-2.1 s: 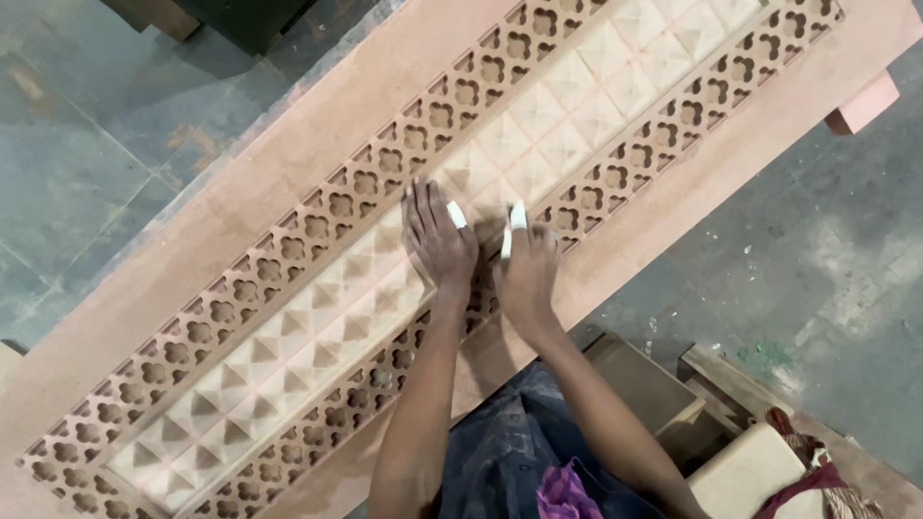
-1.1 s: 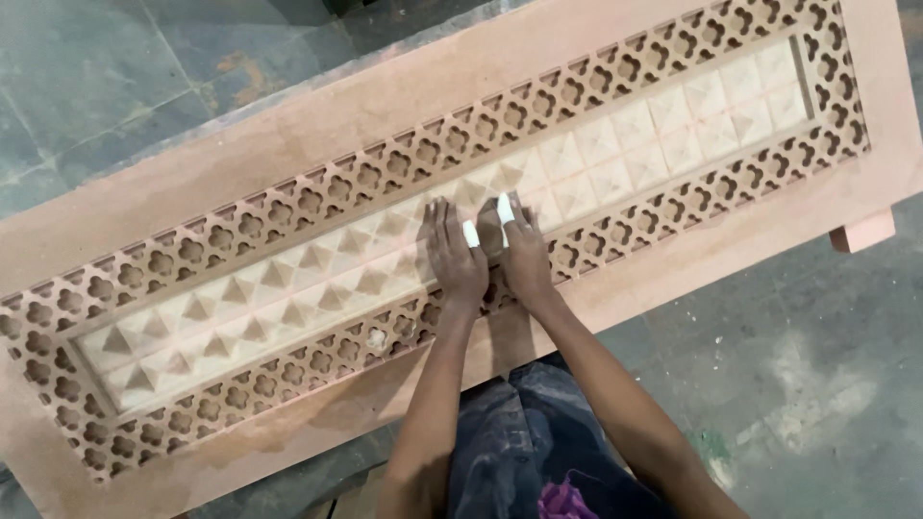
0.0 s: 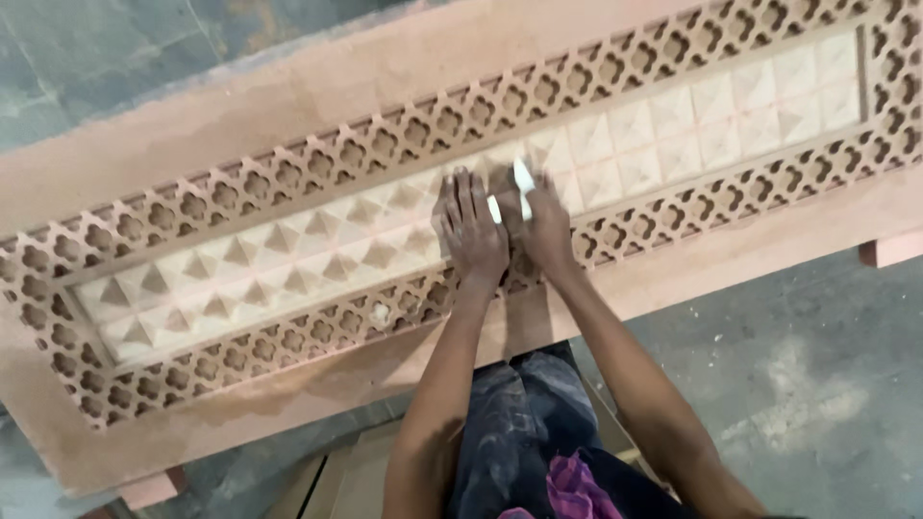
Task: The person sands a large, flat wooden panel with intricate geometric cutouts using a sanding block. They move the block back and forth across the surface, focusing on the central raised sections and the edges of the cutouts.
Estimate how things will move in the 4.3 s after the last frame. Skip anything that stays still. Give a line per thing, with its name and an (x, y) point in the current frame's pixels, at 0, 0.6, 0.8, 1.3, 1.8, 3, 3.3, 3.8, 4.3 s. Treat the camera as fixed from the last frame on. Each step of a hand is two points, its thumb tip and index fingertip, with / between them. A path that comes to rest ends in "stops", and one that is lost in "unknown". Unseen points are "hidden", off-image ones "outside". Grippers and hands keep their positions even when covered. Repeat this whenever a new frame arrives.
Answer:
folded gray sandpaper: hidden hidden hidden hidden (531, 177) hidden hidden (503, 238) (512, 231)
left hand: (492, 212)/(475, 174) (493, 217)/(476, 181) (495, 218)/(476, 181) (494, 221)/(478, 186) (496, 220)/(484, 194) (495, 215)/(485, 186) (494, 222)/(485, 189) (494, 218)/(491, 194) (489, 228)/(492, 201)
right hand: (515, 200)/(511, 173) (515, 219)/(522, 188) (523, 236)/(530, 202) (528, 243)/(532, 202) (538, 233)/(542, 199) (510, 203)/(520, 169) (515, 211)/(518, 180) (511, 257)/(501, 249) (540, 235)/(529, 211)

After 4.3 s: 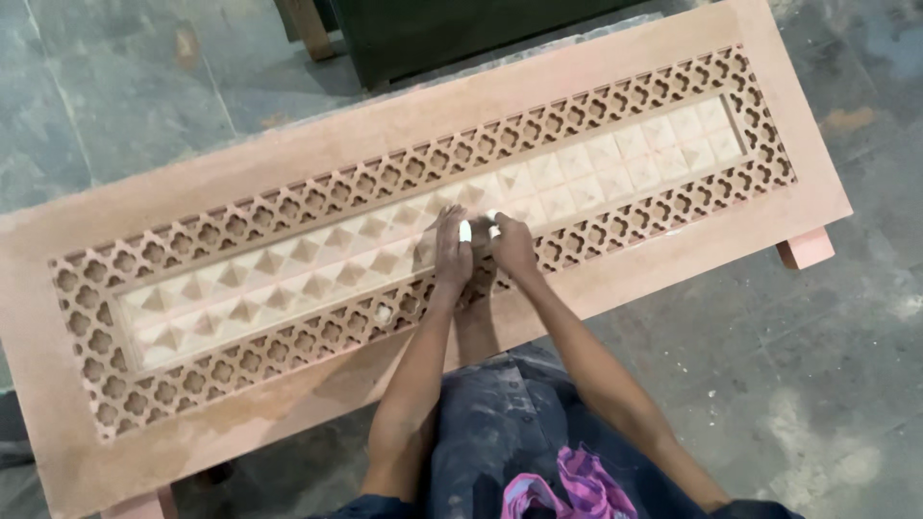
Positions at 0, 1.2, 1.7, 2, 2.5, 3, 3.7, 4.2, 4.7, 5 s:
folded gray sandpaper: (479, 228) (515, 171) (514, 159) (517, 157) (515, 163) (517, 159) (525, 179) (531, 195) (531, 190) (519, 157)
left hand: (460, 230)/(461, 209) (543, 183)/(512, 159) (540, 182)/(514, 158) (547, 185)/(518, 153) (543, 187)/(515, 160) (533, 172)/(511, 149) (545, 196)/(526, 180) (548, 193)/(525, 183) (539, 196)/(524, 175) (538, 174)/(518, 152)
right hand: (500, 225)/(489, 207) (560, 187)/(570, 156) (560, 188)/(572, 157) (561, 189)/(576, 158) (557, 190)/(573, 158) (571, 178)/(575, 158) stops

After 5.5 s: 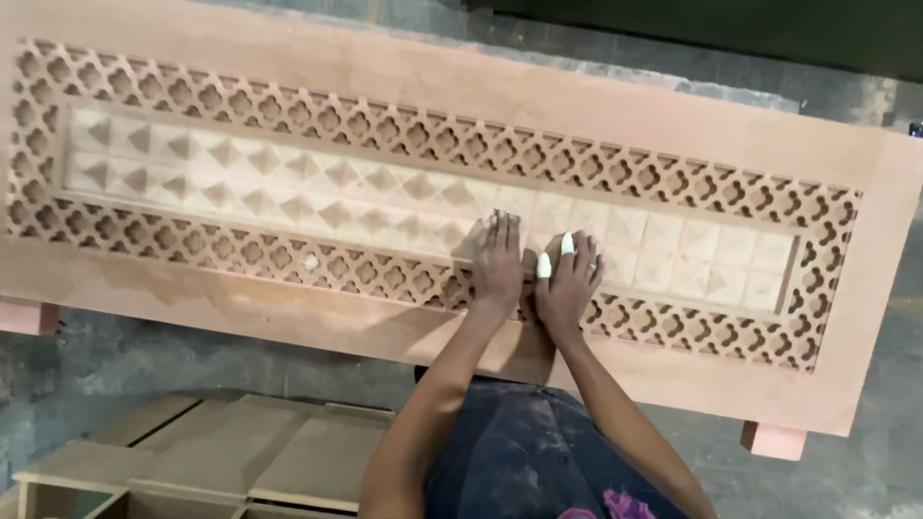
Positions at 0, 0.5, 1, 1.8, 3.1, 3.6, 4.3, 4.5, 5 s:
folded gray sandpaper: (506, 226) (450, 235) (463, 190) (473, 217) (468, 188) (472, 237) (446, 223) (455, 236) (464, 220)
left hand: (522, 244)/(515, 209) (453, 252)/(459, 214) (462, 229)/(468, 195) (469, 229)/(479, 195) (491, 229)/(466, 196) (469, 254)/(473, 221) (415, 258)/(400, 235) (423, 254)/(397, 227) (417, 255)/(389, 228)
right hand: (546, 252)/(568, 232) (533, 260)/(564, 238) (538, 256)/(565, 237) (532, 249)/(570, 234) (516, 222)/(566, 214) (516, 231)/(536, 216) (472, 244)/(456, 228) (479, 263)/(461, 248) (475, 262)/(472, 244)

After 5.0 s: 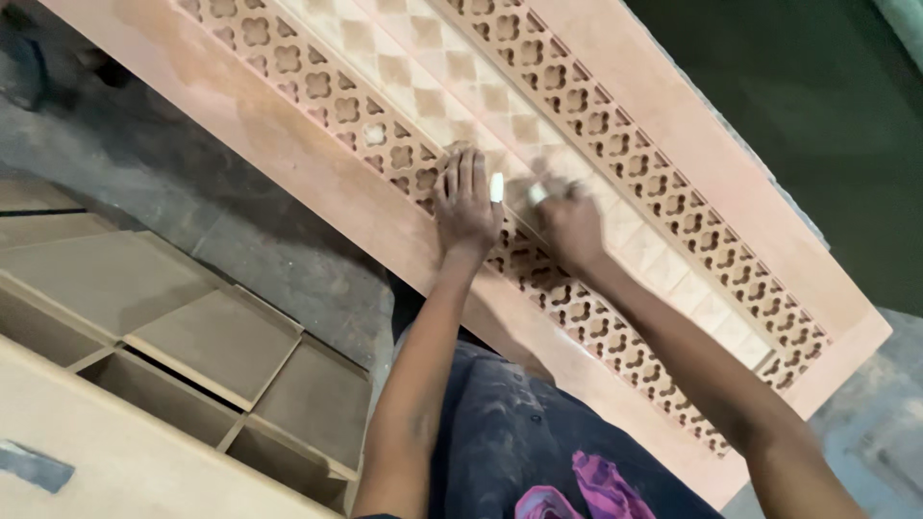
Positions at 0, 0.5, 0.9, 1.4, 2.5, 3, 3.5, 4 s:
folded gray sandpaper: (542, 177) (539, 179) (552, 169) (549, 173) (539, 177) (524, 154) hidden hidden
left hand: (491, 191)/(474, 151) (498, 195)/(476, 152) (499, 191)/(479, 145) (497, 189)/(476, 152) (505, 188)/(473, 154) (485, 188)/(465, 153) (482, 194)/(478, 160) (492, 191)/(495, 159)
right hand: (536, 223)/(537, 205) (542, 222)/(538, 203) (538, 221)/(545, 206) (545, 217)/(540, 203) (549, 202)/(539, 188) (512, 175)/(522, 149) (498, 191)/(530, 171) (497, 193)/(528, 183)

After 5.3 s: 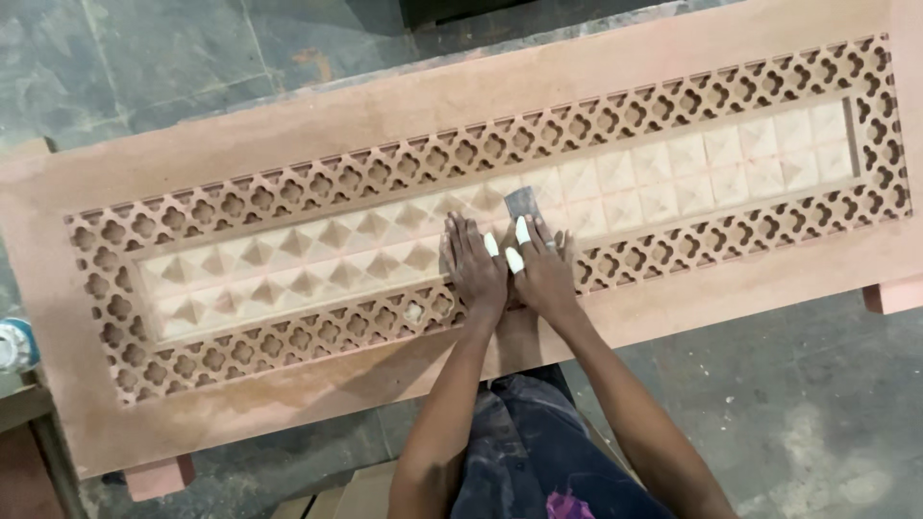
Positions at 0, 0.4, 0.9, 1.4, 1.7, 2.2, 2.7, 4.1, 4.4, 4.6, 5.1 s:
folded gray sandpaper: (522, 208) (517, 234) (510, 229) (518, 214) (521, 224) (516, 222) (513, 227) (510, 210) (511, 196) (511, 229) (513, 212)
left hand: (489, 238)/(470, 219) (506, 255)/(493, 220) (498, 276)/(519, 241) (502, 252)/(536, 231) (490, 283)/(530, 252) (487, 263)/(529, 247) (500, 288)/(529, 260) (499, 255)/(514, 238) (489, 267)/(523, 237) (476, 287)/(517, 261) (500, 251)/(527, 221)
right hand: (514, 256)/(523, 225) (574, 245)/(583, 235) (547, 265)/(565, 244) (538, 264)/(558, 249) stops

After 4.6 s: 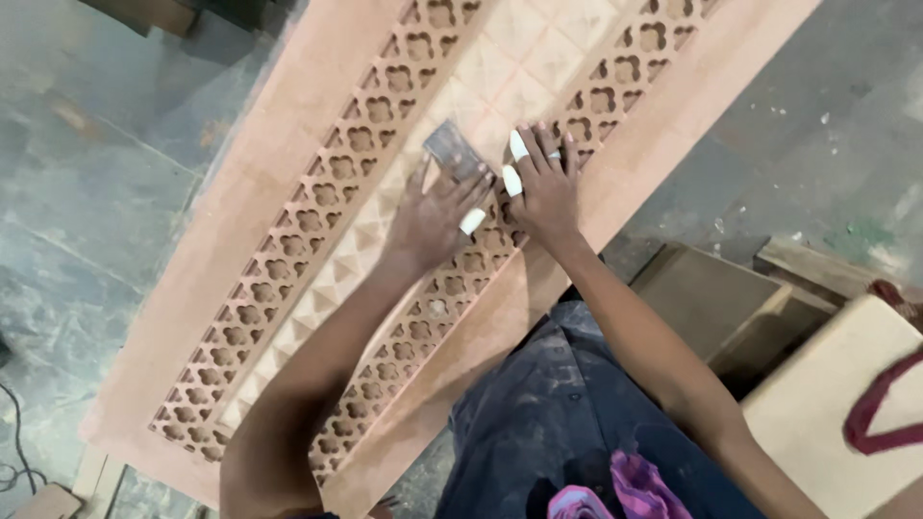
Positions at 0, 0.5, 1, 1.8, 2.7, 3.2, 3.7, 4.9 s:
folded gray sandpaper: (457, 156) (441, 143) (445, 151) (458, 101) (477, 113) (501, 83) (445, 171) (493, 220)
left hand: (472, 231)/(488, 178) (461, 188)/(461, 139) (482, 203)/(475, 153) (484, 145)/(478, 93) (485, 177)/(495, 126) (512, 140)/(539, 79) (463, 219)/(464, 165) (534, 237)/(479, 207)
right hand: (510, 168)/(516, 137) (508, 169)/(515, 137) (506, 171)/(515, 142) (500, 178)/(508, 144) (497, 186)/(536, 147) (496, 187)/(532, 146) (503, 183)/(534, 142) (518, 234)/(491, 223)

